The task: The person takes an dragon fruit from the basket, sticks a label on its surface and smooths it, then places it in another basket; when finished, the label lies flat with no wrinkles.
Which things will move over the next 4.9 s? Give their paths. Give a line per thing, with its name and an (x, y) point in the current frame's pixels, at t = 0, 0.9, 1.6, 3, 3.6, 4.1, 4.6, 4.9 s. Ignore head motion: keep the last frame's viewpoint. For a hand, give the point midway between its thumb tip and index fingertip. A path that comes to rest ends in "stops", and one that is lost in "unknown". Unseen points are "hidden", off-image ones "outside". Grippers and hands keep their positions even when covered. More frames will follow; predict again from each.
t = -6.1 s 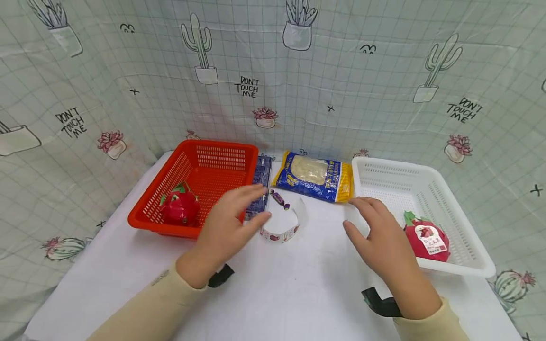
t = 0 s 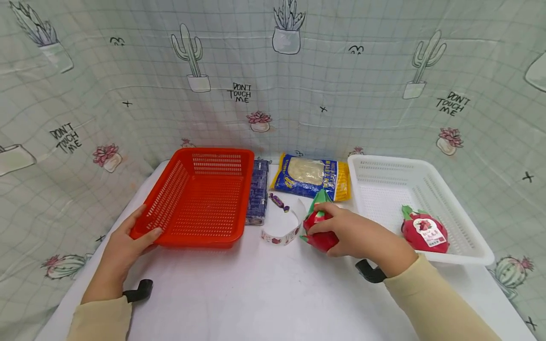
red dragon fruit with green tips: (322, 230) (323, 240) (334, 237) (358, 225) stops
white backing strip of labels: (284, 234) (284, 234) (300, 214) (299, 202) (314, 202) (315, 204) (318, 206) (317, 201)
white and red fruit sticker: hidden hidden hidden (301, 198) (313, 192) (316, 193) (318, 194) (318, 200)
left hand: (157, 215) (160, 210) (298, 225) (304, 184) (310, 183) (314, 187) (314, 188) (309, 184)
right hand: (319, 245) (321, 248) (320, 237) (320, 198) (315, 187) (316, 188) (319, 193) (324, 191)

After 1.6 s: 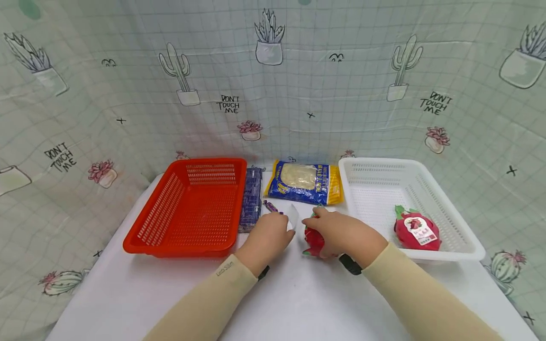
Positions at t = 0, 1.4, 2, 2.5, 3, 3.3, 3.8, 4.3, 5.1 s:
red dragon fruit with green tips: (315, 239) (329, 226) stops
white backing strip of labels: (293, 219) (289, 207) (302, 206) (303, 208) (306, 210) (305, 206) (291, 219) (283, 246) (295, 242)
white and red fruit sticker: hidden (290, 202) (301, 196) (304, 197) (306, 198) (306, 203) (323, 178) (321, 181) (320, 183)
left hand: (291, 229) (293, 189) (298, 188) (302, 191) (302, 192) (298, 188) (288, 194) (283, 215) (293, 219)
right hand: (312, 240) (309, 201) (303, 191) (304, 192) (306, 197) (312, 194) (335, 177) stops

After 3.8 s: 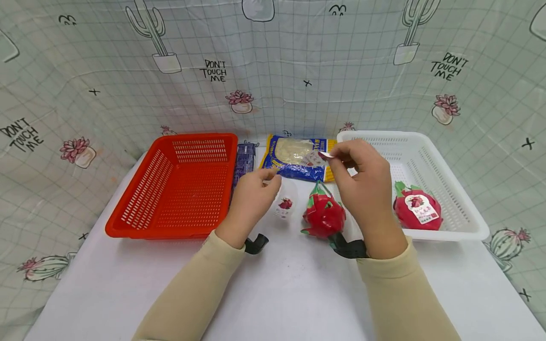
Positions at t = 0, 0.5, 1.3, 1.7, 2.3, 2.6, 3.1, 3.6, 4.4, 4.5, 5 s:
red dragon fruit with green tips: (323, 215) (323, 215) (323, 215) (328, 215) (319, 213) (309, 215) (299, 215) (293, 215) (293, 216) (294, 217) (289, 218)
white backing strip of labels: (285, 201) (277, 228) (290, 223) (277, 233) stops
white and red fruit sticker: (318, 158) (316, 162) (315, 164) (318, 168) (321, 179) (318, 193) (316, 205) (311, 207) stops
left hand: (281, 174) (276, 196) (287, 200) (331, 209) (315, 215) (311, 212) (309, 209) stops
right hand: (332, 157) (335, 157) (333, 159) (333, 158) (325, 172) (317, 187) (311, 202) (306, 205) (310, 201) (310, 199) (312, 208)

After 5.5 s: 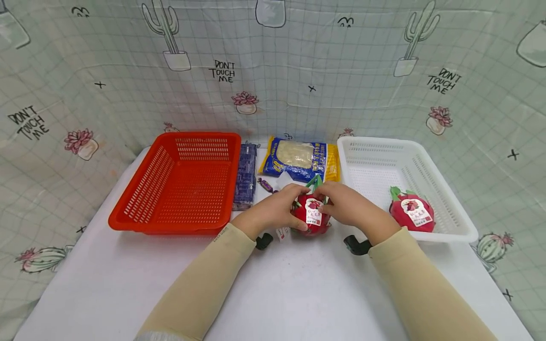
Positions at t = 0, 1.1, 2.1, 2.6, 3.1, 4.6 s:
red dragon fruit with green tips: (311, 212) (311, 213) (310, 213) (304, 208) (304, 210) (383, 177)
white and red fruit sticker: (314, 211) (314, 212) (315, 212) (308, 209) (308, 212) (396, 184)
left hand: (310, 208) (311, 208) (303, 196) (294, 197) unknown
right hand: (317, 205) (319, 199) (309, 200) (299, 208) (299, 213) (376, 186)

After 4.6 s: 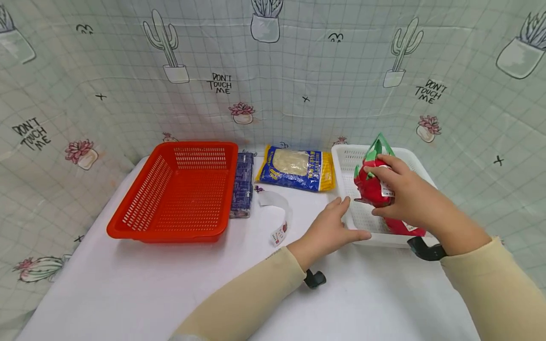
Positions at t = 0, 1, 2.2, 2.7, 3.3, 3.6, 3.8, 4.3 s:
red dragon fruit with green tips: (375, 182) (366, 191) (362, 199) (366, 204) (366, 209) (365, 208) (365, 209) hidden
white and red fruit sticker: (387, 189) (374, 183) (363, 189) (362, 192) (365, 201) (366, 201) (366, 201) hidden
right hand: (368, 191) (364, 192) (354, 199) (355, 199) (354, 207) stops

